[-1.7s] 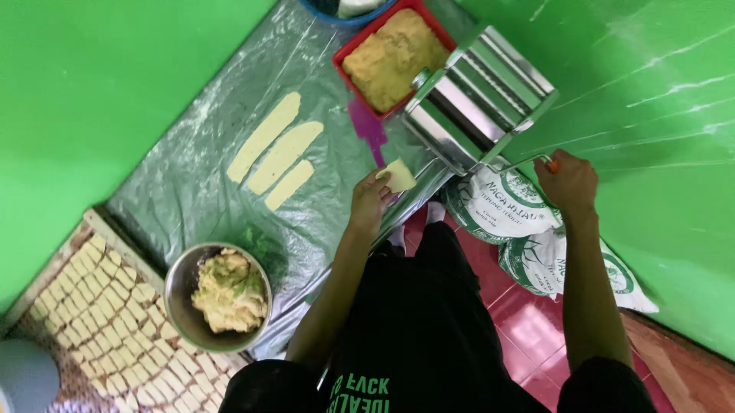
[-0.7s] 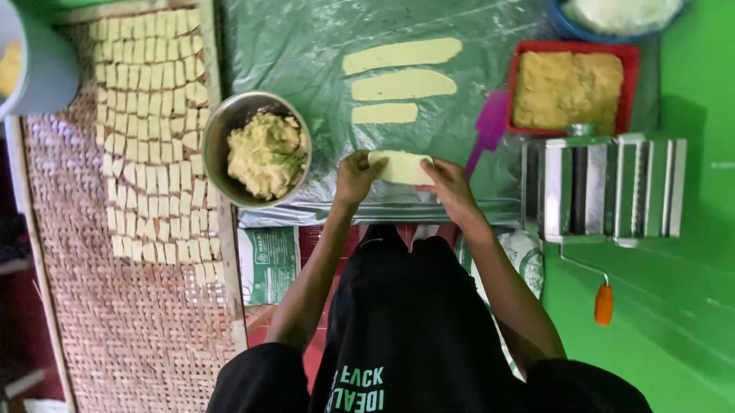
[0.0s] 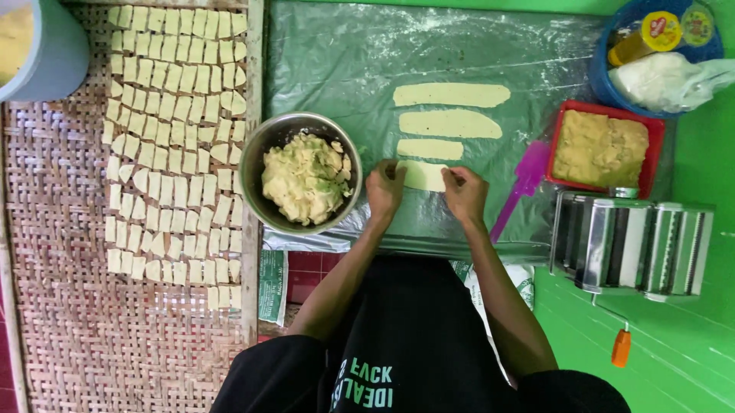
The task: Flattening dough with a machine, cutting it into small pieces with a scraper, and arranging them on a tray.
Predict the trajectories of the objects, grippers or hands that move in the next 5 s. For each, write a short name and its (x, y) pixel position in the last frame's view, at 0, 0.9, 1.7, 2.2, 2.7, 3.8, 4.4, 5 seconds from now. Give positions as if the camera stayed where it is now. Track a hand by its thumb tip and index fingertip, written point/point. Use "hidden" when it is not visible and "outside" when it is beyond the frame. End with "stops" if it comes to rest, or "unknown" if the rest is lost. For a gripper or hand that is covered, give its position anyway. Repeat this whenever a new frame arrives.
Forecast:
pink plastic scraper: (523, 184) (549, 185) (479, 192) (472, 186) (470, 193) (472, 191) (489, 200) (461, 186)
short flattened dough strip: (423, 176) (438, 172) stops
small triangular dough scrap: hidden hidden hidden hidden hidden (480, 183) (507, 180) (511, 185)
left hand: (404, 168)/(400, 163) (453, 187)/(462, 168) (463, 183)/(466, 166) (463, 185)/(465, 166) (463, 184)/(465, 165) (467, 184)/(468, 164) (459, 183)/(461, 164) (453, 179)/(456, 163)
right hand: (443, 172)/(446, 171) (521, 218)/(548, 208) (478, 227)/(480, 213) (462, 221)/(468, 216) (462, 228)/(466, 223) (462, 227)/(468, 220) (481, 233)/(483, 230) (456, 220)/(455, 221)

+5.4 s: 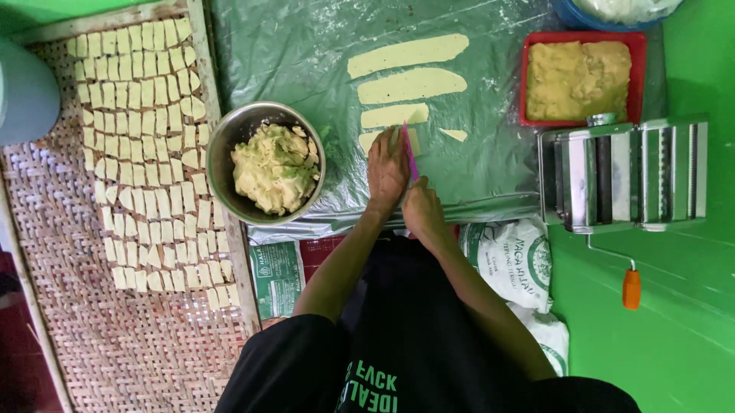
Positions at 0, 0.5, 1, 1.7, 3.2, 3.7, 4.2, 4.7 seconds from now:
pink plastic scraper: (410, 156) (412, 155) (413, 158) (415, 162) (443, 183) (415, 154) (410, 155) (407, 156)
left hand: (404, 148)/(403, 129) (405, 147)/(404, 130) (406, 154)/(405, 134) (409, 160)/(407, 137) (413, 180)/(401, 152) (400, 156)/(400, 139) stops
right hand: (413, 191)/(415, 189) (414, 189)/(419, 186) (413, 193)/(418, 191) (411, 196)/(418, 195) (442, 215)/(444, 220) (415, 184)/(418, 190) (410, 186)/(413, 193) (406, 186)/(409, 193)

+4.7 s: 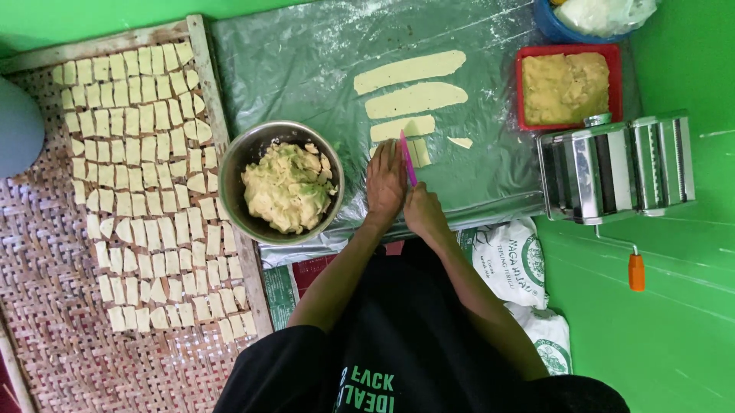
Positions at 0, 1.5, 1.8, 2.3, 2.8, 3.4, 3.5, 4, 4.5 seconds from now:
pink plastic scraper: (409, 162) (414, 167) (414, 176) (413, 171) (402, 167) (403, 162) (405, 163) (404, 160) (410, 170)
left hand: (403, 163)/(399, 144) (398, 173)/(393, 156) (399, 175)/(393, 157) stops
right hand: (411, 190)/(413, 197) (419, 194)/(419, 199) (419, 204)/(419, 208) (416, 200)/(418, 203) (396, 208)/(405, 199) (401, 192)/(406, 194) (405, 193)/(409, 194) (403, 188)/(407, 192) (409, 200)/(413, 203)

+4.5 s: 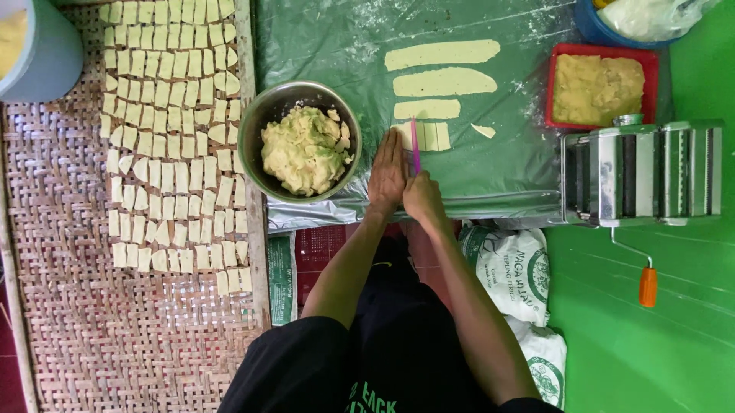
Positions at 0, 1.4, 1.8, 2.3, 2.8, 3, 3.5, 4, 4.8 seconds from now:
pink plastic scraper: (416, 150) (407, 147) (408, 151) (411, 152) (411, 157) (411, 157) (418, 181) (454, 140) (438, 119)
left hand: (405, 161)/(401, 135) (406, 169)/(402, 135) (405, 165)/(402, 137) (401, 161)/(399, 135) (397, 162)/(398, 140) (396, 161)/(398, 140) (393, 161)/(393, 140) (386, 161)/(387, 142) (429, 111)/(432, 99)
right hand: (411, 181)/(415, 185) (405, 182)/(409, 183) (407, 183)/(412, 184) (409, 183)/(412, 188) (413, 191)/(414, 194) (411, 189)/(413, 194) (423, 206)/(421, 209) (451, 169)/(447, 179) (435, 150)/(438, 158)

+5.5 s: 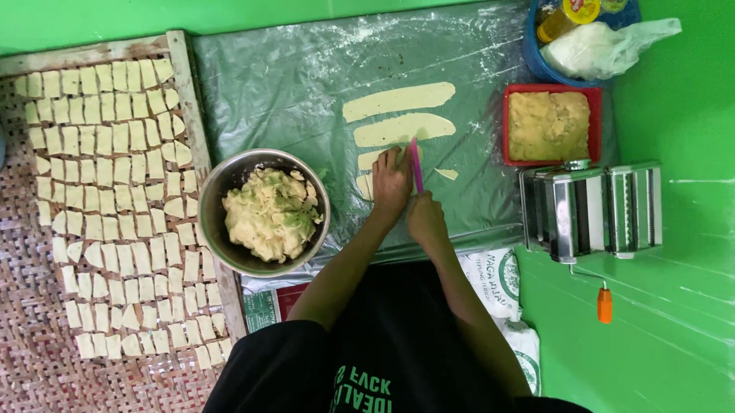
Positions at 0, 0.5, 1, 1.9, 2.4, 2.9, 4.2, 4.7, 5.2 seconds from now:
pink plastic scraper: (417, 169) (424, 169) (426, 192) (413, 176) (412, 175) (420, 179) (410, 170) (412, 171) (415, 187)
right hand: (419, 199)/(418, 205) (425, 197)/(424, 206) (431, 219)/(431, 231) (416, 206)/(419, 213) (415, 203)/(416, 212) (422, 206)/(424, 215) (412, 196)/(413, 207) (412, 197)/(416, 206) (420, 214)/(421, 224)

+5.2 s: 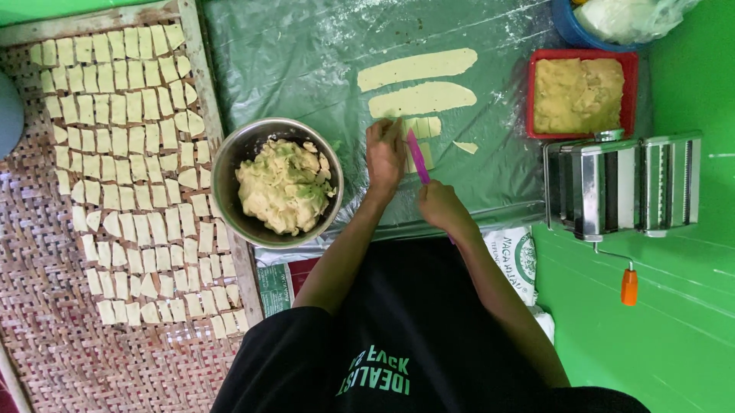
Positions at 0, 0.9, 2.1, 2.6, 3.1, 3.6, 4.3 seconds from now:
pink plastic scraper: (418, 158) (406, 141) (401, 162) (390, 144) (392, 150) (394, 161) (472, 146)
left hand: (399, 136)/(401, 121) (391, 139)/(394, 125) (377, 136)/(375, 123) (377, 138)/(380, 132) (378, 135)/(381, 127) (376, 134)/(374, 119) (373, 124)/(376, 117)
right hand: (424, 187)/(425, 197) (412, 168)/(414, 181) (405, 190)/(409, 202) (395, 172)/(399, 181) (396, 191)/(402, 186) (397, 191)/(404, 199) (468, 172)/(468, 183)

